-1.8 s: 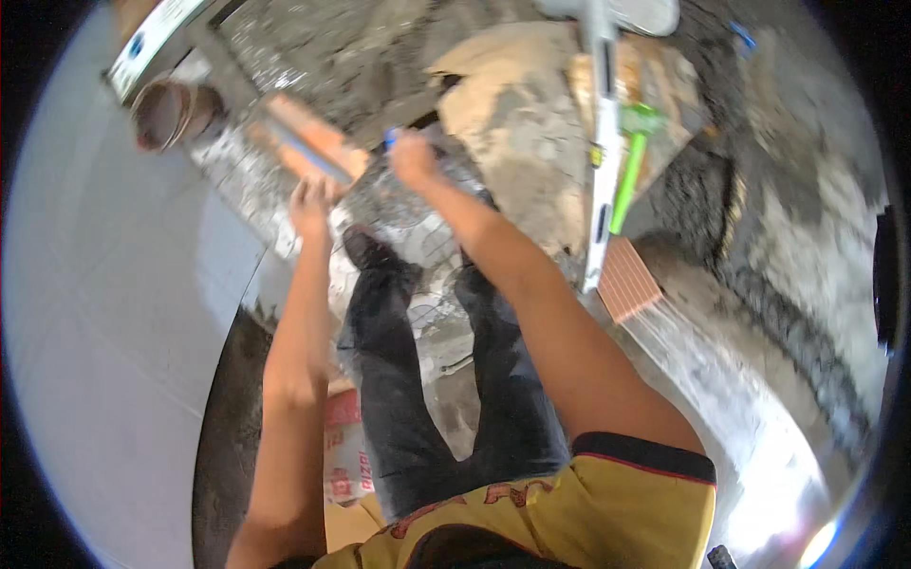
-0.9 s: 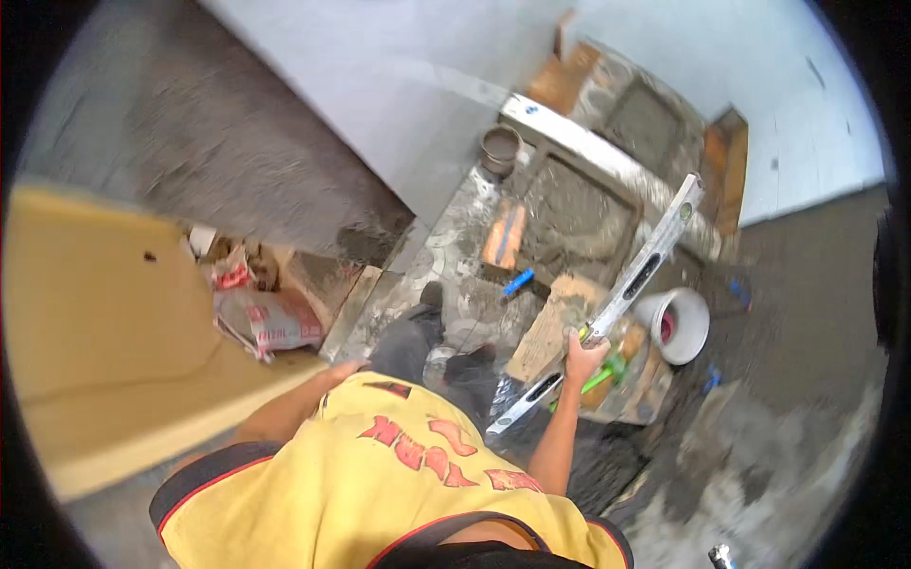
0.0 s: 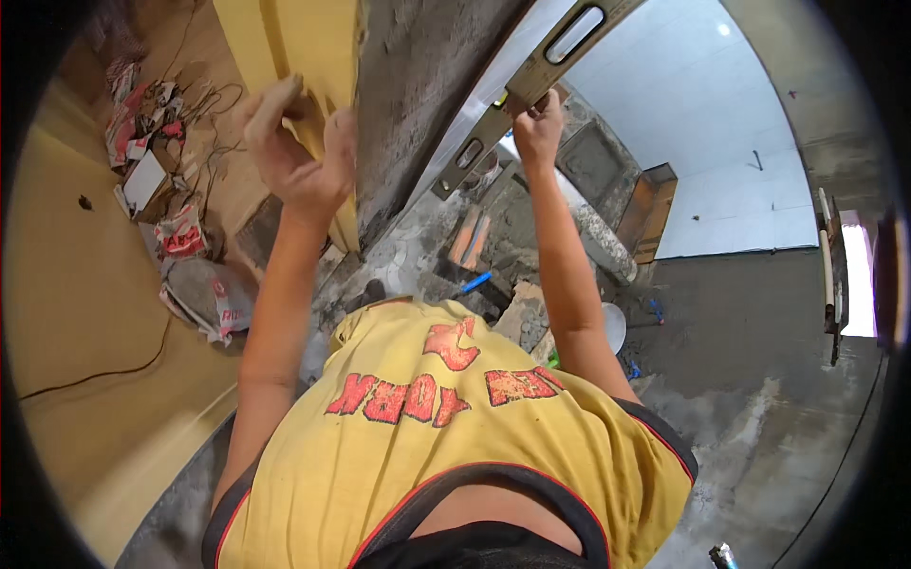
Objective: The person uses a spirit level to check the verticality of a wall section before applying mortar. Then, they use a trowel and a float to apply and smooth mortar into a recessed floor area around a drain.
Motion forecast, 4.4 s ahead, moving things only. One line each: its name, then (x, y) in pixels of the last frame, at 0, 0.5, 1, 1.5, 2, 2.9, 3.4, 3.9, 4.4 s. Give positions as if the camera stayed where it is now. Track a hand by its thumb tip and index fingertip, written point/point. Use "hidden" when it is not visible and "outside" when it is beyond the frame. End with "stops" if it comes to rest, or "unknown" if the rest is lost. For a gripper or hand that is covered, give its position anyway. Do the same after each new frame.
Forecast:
silver spirit level: (510, 105) (499, 85) (507, 86) (501, 81) (501, 83) (571, 125) (533, 89) (504, 87) (505, 79)
left hand: (339, 110)/(289, 82) (354, 123)/(322, 102) (356, 141)/(323, 120) (358, 140)/(326, 118) (361, 143)/(331, 121) (519, 167)/(529, 131) (373, 186)/(352, 181) (328, 141)/(308, 115) (332, 142)/(322, 126)
right hand: (523, 103)/(526, 89) (505, 88)/(513, 77) (493, 79)/(494, 76) (495, 78)/(496, 74) (496, 81)/(498, 73) (570, 122)/(581, 104) (521, 90)/(531, 82) (498, 85)/(506, 67) (493, 80)/(501, 68)

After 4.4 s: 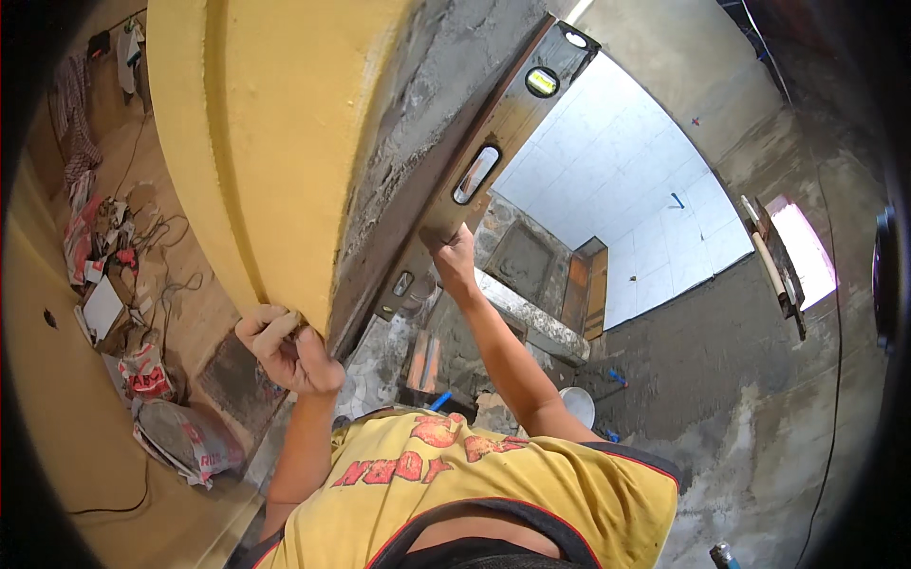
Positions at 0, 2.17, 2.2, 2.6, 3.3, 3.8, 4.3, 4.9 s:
silver spirit level: (434, 232) (438, 228) (440, 231) (433, 237) (431, 235) (431, 235) (429, 235) (473, 301)
left hand: (300, 331)/(290, 319) (305, 311)/(294, 296) (304, 315)/(293, 300) (299, 325)/(294, 315) (301, 324)/(297, 313) (302, 322)/(299, 312) (304, 326)/(298, 311) (547, 229)/(512, 149)
right hand: (423, 230)/(428, 215) (439, 226)/(435, 216) (438, 227)/(435, 216) (427, 232)/(428, 224) (428, 231)/(428, 221) (431, 234)/(429, 219) (425, 228)/(429, 227) (453, 318)/(447, 301)

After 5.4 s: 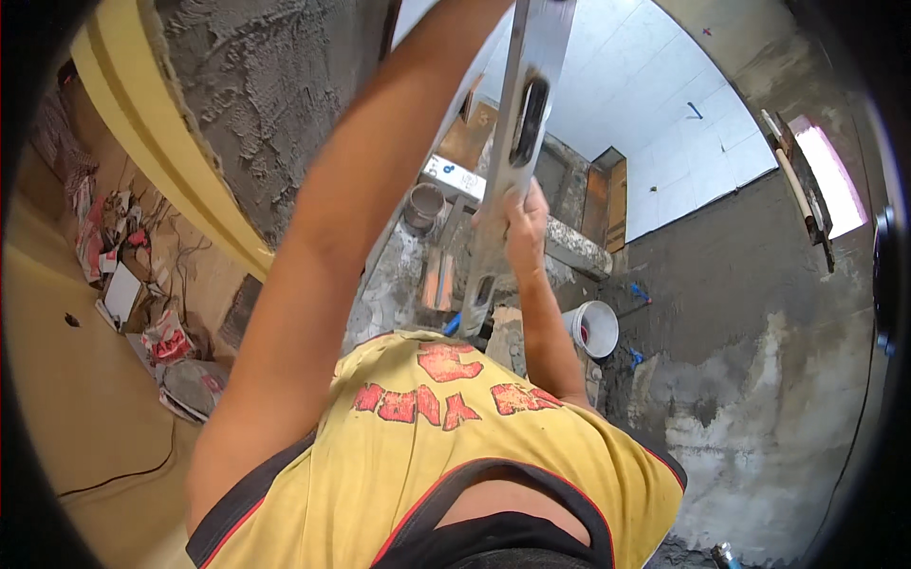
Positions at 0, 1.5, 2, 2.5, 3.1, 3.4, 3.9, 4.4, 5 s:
silver spirit level: (497, 213) (531, 154) (505, 222) (578, 108) (417, 144) (398, 139) stops
left hand: outside (472, 240)/(498, 216) outside (467, 234)/(466, 203) (278, 278)/(265, 281) (285, 230)/(251, 230) (285, 239)/(251, 236) (287, 237)/(253, 236) (290, 234)/(257, 231)
right hand: (513, 189)/(496, 187) (585, 114)/(576, 98) (515, 177)/(525, 153) (645, 52)/(641, 54) (439, 103)/(453, 94) (419, 98)/(436, 88) (414, 95)/(426, 81) (413, 98)/(419, 87) (418, 101)/(420, 88)

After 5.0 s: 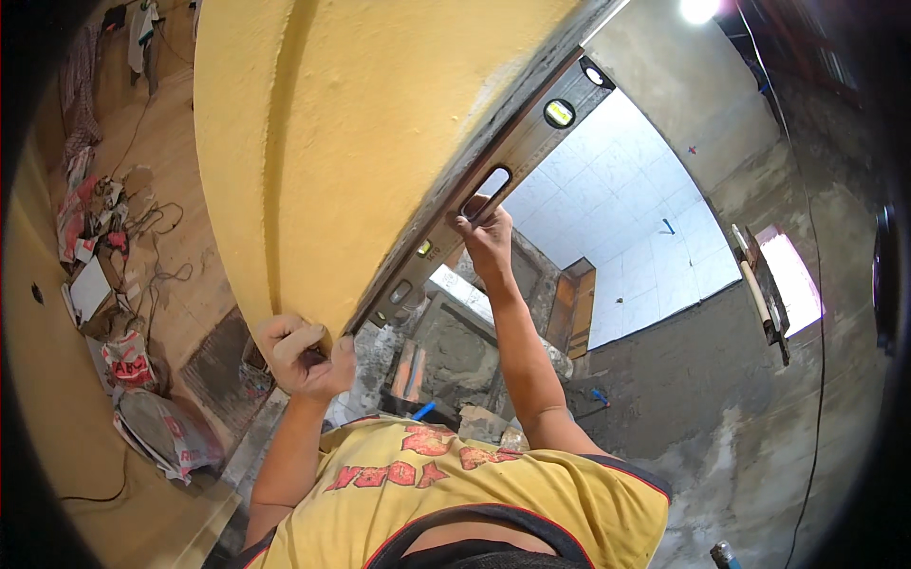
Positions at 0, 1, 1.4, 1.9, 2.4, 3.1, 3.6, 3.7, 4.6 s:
silver spirit level: (430, 253) (431, 252) (431, 254) (431, 254) (431, 252) (431, 253) (432, 253) (429, 253) (487, 296)
left hand: (342, 337)/(313, 330) (350, 335)/(317, 329) (350, 333)/(316, 326) (348, 333)/(315, 327) (349, 333)/(316, 327) (348, 330)/(317, 327) (349, 324)/(319, 319) (341, 327)/(314, 321) (369, 448)/(353, 429)
right hand: (455, 219)/(459, 207) (458, 212)/(459, 204) (459, 213)/(461, 203) (459, 215)/(460, 204) (459, 215)/(462, 202) (460, 215)/(460, 201) (461, 210)/(467, 201) (459, 207)/(463, 197) (528, 226)/(522, 224)

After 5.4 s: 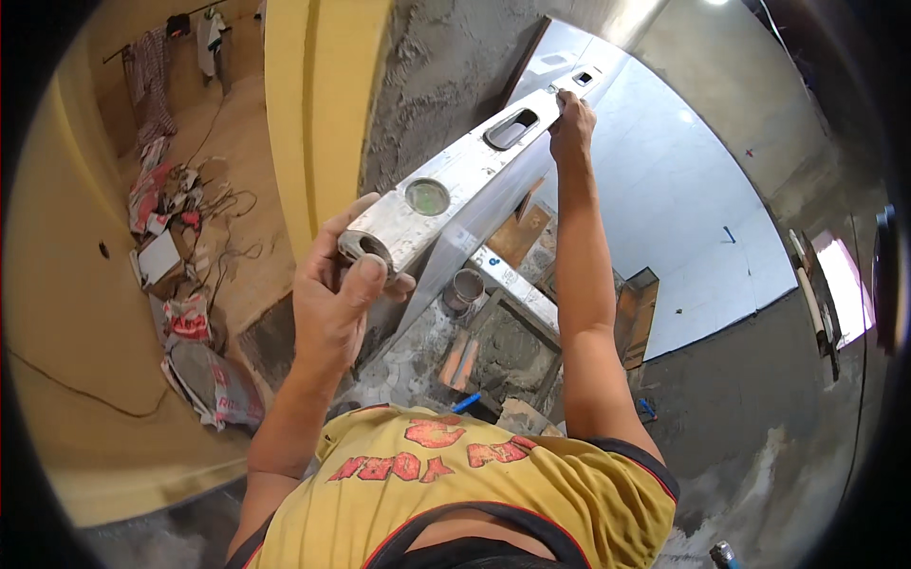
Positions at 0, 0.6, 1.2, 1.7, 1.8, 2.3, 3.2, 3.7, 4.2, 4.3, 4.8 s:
silver spirit level: (538, 114) (522, 83) (565, 175) (585, 131) (587, 131) (595, 122) (551, 240) (577, 404) (543, 470) (546, 476) (554, 486)
left hand: (373, 254)/(370, 204) (383, 227)/(345, 156) (317, 202)/(331, 203) (313, 196)/(316, 184) (319, 198)/(319, 185) (313, 201)/(316, 187) (346, 460)/(350, 462) (342, 428)/(340, 433) (365, 424)/(358, 425) (360, 427)/(355, 427) (543, 467)/(562, 460)
right hand: (562, 93)/(563, 95) (569, 82)/(565, 83) (587, 118)/(582, 117) (582, 89)/(576, 89) (576, 101)/(571, 100) (564, 117)/(558, 112) (568, 224)/(564, 219) (579, 374)/(589, 377) (529, 468)/(537, 475) (533, 472)/(543, 480) (539, 488)/(546, 493)

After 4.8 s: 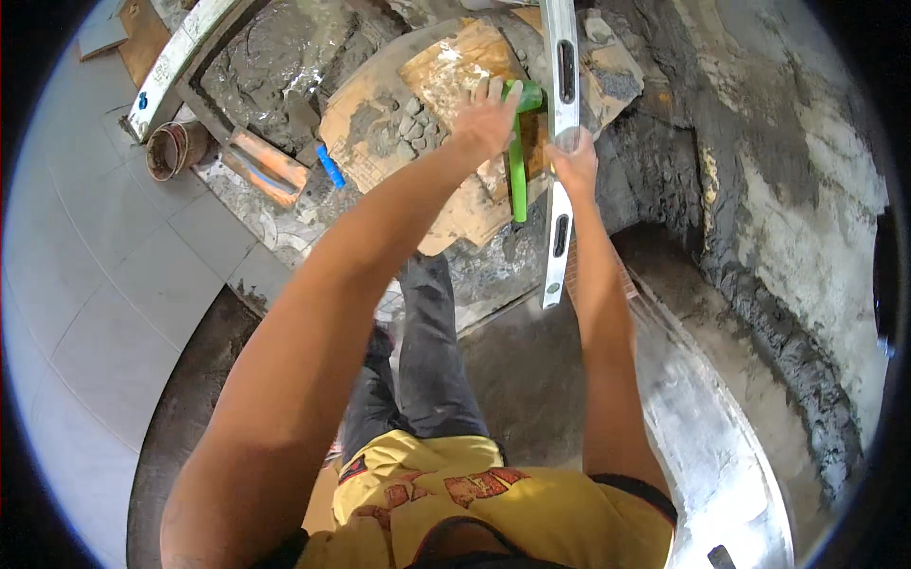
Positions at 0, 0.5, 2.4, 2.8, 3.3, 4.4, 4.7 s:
silver spirit level: (565, 142) (533, 125) (517, 113) stops
orange plastering float: (263, 165) (263, 165) (263, 165) (263, 165) (277, 162) (206, 198) (146, 209)
blue-handled trowel: (322, 152) (322, 152) (322, 152) (322, 152) (337, 151) (280, 175) (282, 230)
green rubber mallet: (517, 139) (485, 123) (495, 129) stops
left hand: (512, 122)/(522, 79) (450, 114)/(446, 66) (324, 444)/(326, 441) (313, 361)/(320, 363) (272, 153)/(276, 164) (194, 209)/(200, 210) (142, 221)/(149, 212)
right hand: (551, 147)/(572, 133) (513, 123)/(538, 95) (408, 418)/(407, 413) (384, 425)/(396, 420) (347, 165)/(358, 157) (278, 186)/(295, 175) (309, 251)/(324, 244)

